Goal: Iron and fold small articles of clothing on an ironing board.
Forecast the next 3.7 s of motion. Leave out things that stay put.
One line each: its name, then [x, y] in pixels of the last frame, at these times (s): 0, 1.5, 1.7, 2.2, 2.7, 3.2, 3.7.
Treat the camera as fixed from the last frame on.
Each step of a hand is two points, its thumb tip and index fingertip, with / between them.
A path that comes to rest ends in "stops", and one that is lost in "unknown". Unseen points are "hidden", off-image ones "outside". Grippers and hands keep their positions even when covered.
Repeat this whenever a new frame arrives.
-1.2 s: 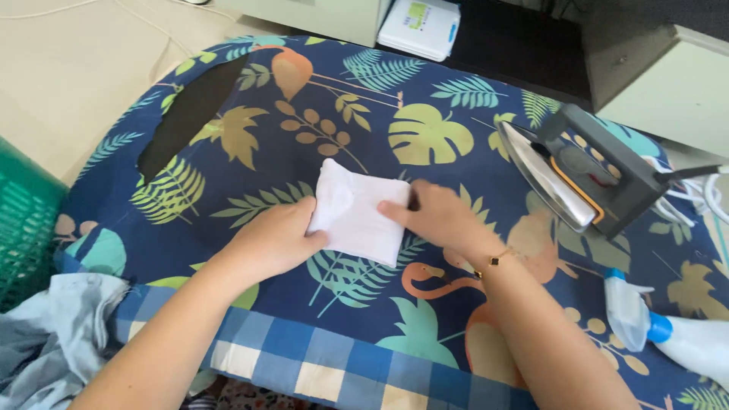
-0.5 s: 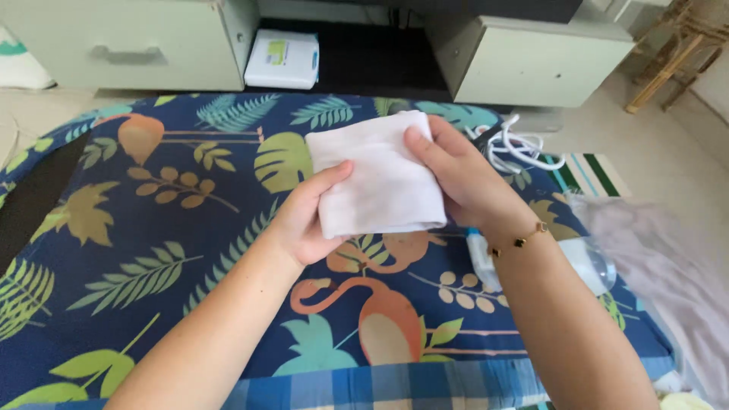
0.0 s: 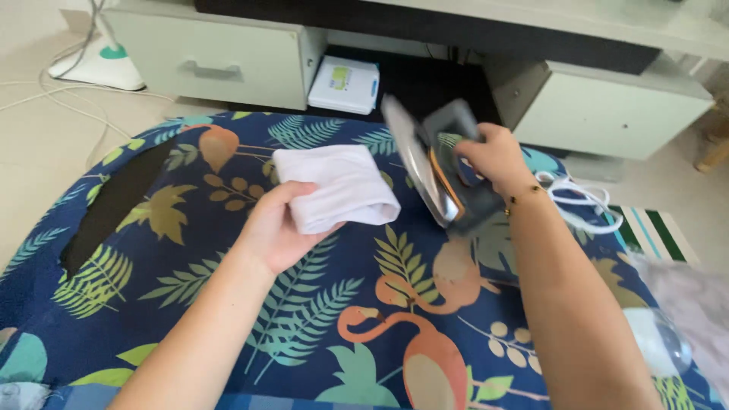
small folded white garment: [336, 187] outside outside outside outside stops
gray clothes iron with orange trim: [442, 166] [490, 200] hidden hidden hidden hidden hidden
left hand: [313, 189]/[332, 173] outside outside outside outside outside outside
right hand: [458, 149]/[465, 147] outside outside outside outside outside outside

